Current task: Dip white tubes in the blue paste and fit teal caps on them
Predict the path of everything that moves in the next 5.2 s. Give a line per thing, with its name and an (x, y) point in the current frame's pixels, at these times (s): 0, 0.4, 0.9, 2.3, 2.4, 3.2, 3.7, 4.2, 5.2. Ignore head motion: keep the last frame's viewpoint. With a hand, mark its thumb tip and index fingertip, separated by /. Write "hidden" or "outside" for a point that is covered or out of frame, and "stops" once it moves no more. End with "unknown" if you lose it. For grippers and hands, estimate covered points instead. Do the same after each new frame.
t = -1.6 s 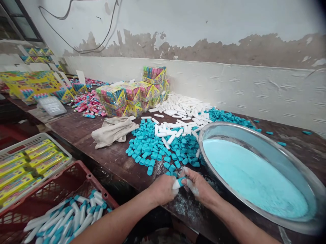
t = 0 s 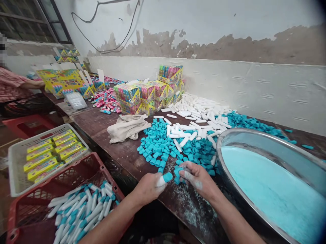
pair of white tubes: (160, 182) (174, 191) hidden hidden hidden hidden hidden hidden hidden
teal cap: (168, 177) (181, 187) hidden hidden hidden hidden hidden hidden hidden
teal cap: (179, 171) (183, 190) hidden hidden hidden hidden hidden hidden hidden
pair of white tubes: hidden hidden hidden (270, 193) (264, 188) (257, 186) (252, 186) (244, 182) (275, 190)
left hand: (165, 183)/(162, 187) (177, 195)/(174, 197) (95, 207)/(99, 196) (183, 194)/(182, 186) (182, 195)/(181, 186) (181, 194)/(183, 188) (182, 194)/(184, 189) (182, 195)/(183, 189) (270, 195)/(271, 193)
right hand: (177, 171)/(178, 172) (179, 189)/(183, 191) (196, 200)/(191, 194) (288, 200)/(275, 194) (279, 192)/(268, 191) (265, 193)/(261, 195) (264, 196)/(256, 192) (252, 192)/(245, 189) (308, 209)/(287, 196)

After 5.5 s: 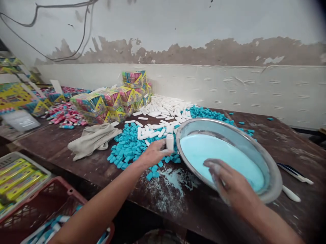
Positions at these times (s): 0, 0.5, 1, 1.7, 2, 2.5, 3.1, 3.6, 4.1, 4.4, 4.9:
pair of white tubes: (170, 142) (136, 169) (132, 172) (154, 179) (160, 196) (169, 197) (159, 202) (124, 187) (123, 181) (116, 178) (114, 180)
teal cap: hidden hidden hidden (162, 183) (171, 186) (177, 192) (166, 198) (130, 177) (127, 172) (120, 169) (118, 171)
left hand: (174, 152)/(175, 150) (139, 175)/(142, 174) (135, 177)/(139, 176) (156, 188)/(162, 182) (160, 207)/(162, 210) (173, 205)/(165, 202) (160, 204)/(157, 204) (132, 184)/(129, 190) (129, 178)/(128, 182) (123, 176)/(121, 183) (121, 177)/(119, 184)
right hand: (212, 174)/(200, 168) (167, 165)/(163, 155) (157, 175)/(156, 173) (166, 184)/(162, 187) (174, 187)/(172, 189) (176, 193)/(180, 193) (168, 198)/(167, 200) (146, 184)/(148, 179) (147, 180)/(146, 179) (140, 166)/(137, 168) (132, 172)/(131, 168)

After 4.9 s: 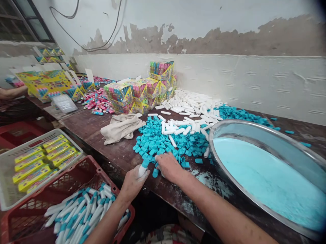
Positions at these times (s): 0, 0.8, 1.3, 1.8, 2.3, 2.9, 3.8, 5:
pair of white tubes: (142, 171) (146, 173) (148, 171) (145, 175) (142, 176) (160, 186) (155, 206) hidden
teal cap: (146, 163) (149, 165) (152, 164) (148, 166) (146, 167) (168, 180) (163, 201) hidden
teal cap: hidden hidden hidden hidden (163, 156) (176, 171) (166, 204) hidden
left hand: (149, 170)/(146, 175) (153, 172)/(151, 177) (156, 172)/(154, 175) (152, 174)/(151, 178) (149, 173)/(148, 177) (166, 188)/(163, 191) (161, 209)/(156, 210) (173, 144)/(176, 138)
right hand: (158, 166)/(157, 163) (180, 155)/(175, 154) (190, 157)/(186, 158) (164, 154)/(162, 154) (167, 157)/(160, 154) (176, 170)/(177, 171) (167, 207)/(166, 206) (200, 188)/(198, 190)

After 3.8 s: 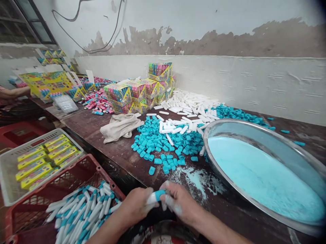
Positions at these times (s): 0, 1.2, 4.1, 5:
pair of white tubes: hidden (169, 139) (238, 163) (261, 172)
left hand: (157, 202)/(153, 203) (170, 142)/(173, 136) (187, 181)/(193, 176) (250, 173)/(251, 174)
right hand: (162, 199)/(161, 198) (194, 182)/(192, 184) (245, 169)/(243, 169) (270, 178)/(260, 174)

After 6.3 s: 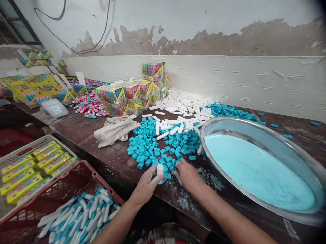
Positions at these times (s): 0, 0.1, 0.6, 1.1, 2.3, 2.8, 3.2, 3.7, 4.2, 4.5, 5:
pair of white tubes: (160, 172) (159, 173) (170, 175) (180, 193) (177, 190) (160, 179) (162, 173) (168, 183) (172, 188) (173, 190) hidden
teal cap: hidden hidden (177, 174) (191, 188) (183, 187) (166, 175) (166, 168) (176, 179) (179, 184) (179, 187) hidden
teal cap: hidden hidden hidden hidden hidden hidden (182, 165) (189, 173) (184, 183) (181, 189) hidden
left hand: (163, 175)/(164, 178) (162, 174)/(163, 177) (173, 176)/(174, 180) (184, 201)/(180, 201) (174, 193)/(174, 191) (166, 179)/(162, 179) (170, 172)/(168, 175) (169, 183)/(169, 184) (171, 189)/(170, 188) (170, 193)/(171, 192) unknown
right hand: (176, 171)/(177, 170) (176, 171)/(175, 170) (181, 176)/(177, 175) (190, 187)/(192, 190) (181, 187)/(185, 193) (181, 156)/(181, 155) (185, 168)/(181, 162) (190, 173)/(191, 174) (184, 182)/(187, 183) (178, 187)/(182, 190) (188, 178)/(186, 178)

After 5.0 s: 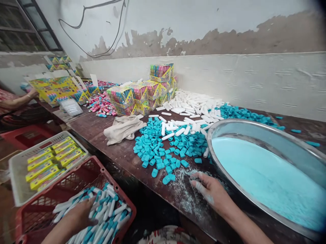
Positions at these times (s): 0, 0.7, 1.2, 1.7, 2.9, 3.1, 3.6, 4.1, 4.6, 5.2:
pair of white tubes: hidden hidden (226, 188) hidden hidden (238, 173) (244, 174) (252, 174) (268, 178) (272, 182)
right hand: (192, 181)/(191, 181) (195, 185)/(192, 186) (245, 203)/(226, 188) outside (246, 181)/(238, 181) (246, 179)/(235, 173) (261, 182)/(252, 184) (260, 182)/(254, 179) (289, 196)/(272, 178) (288, 192)/(282, 191)

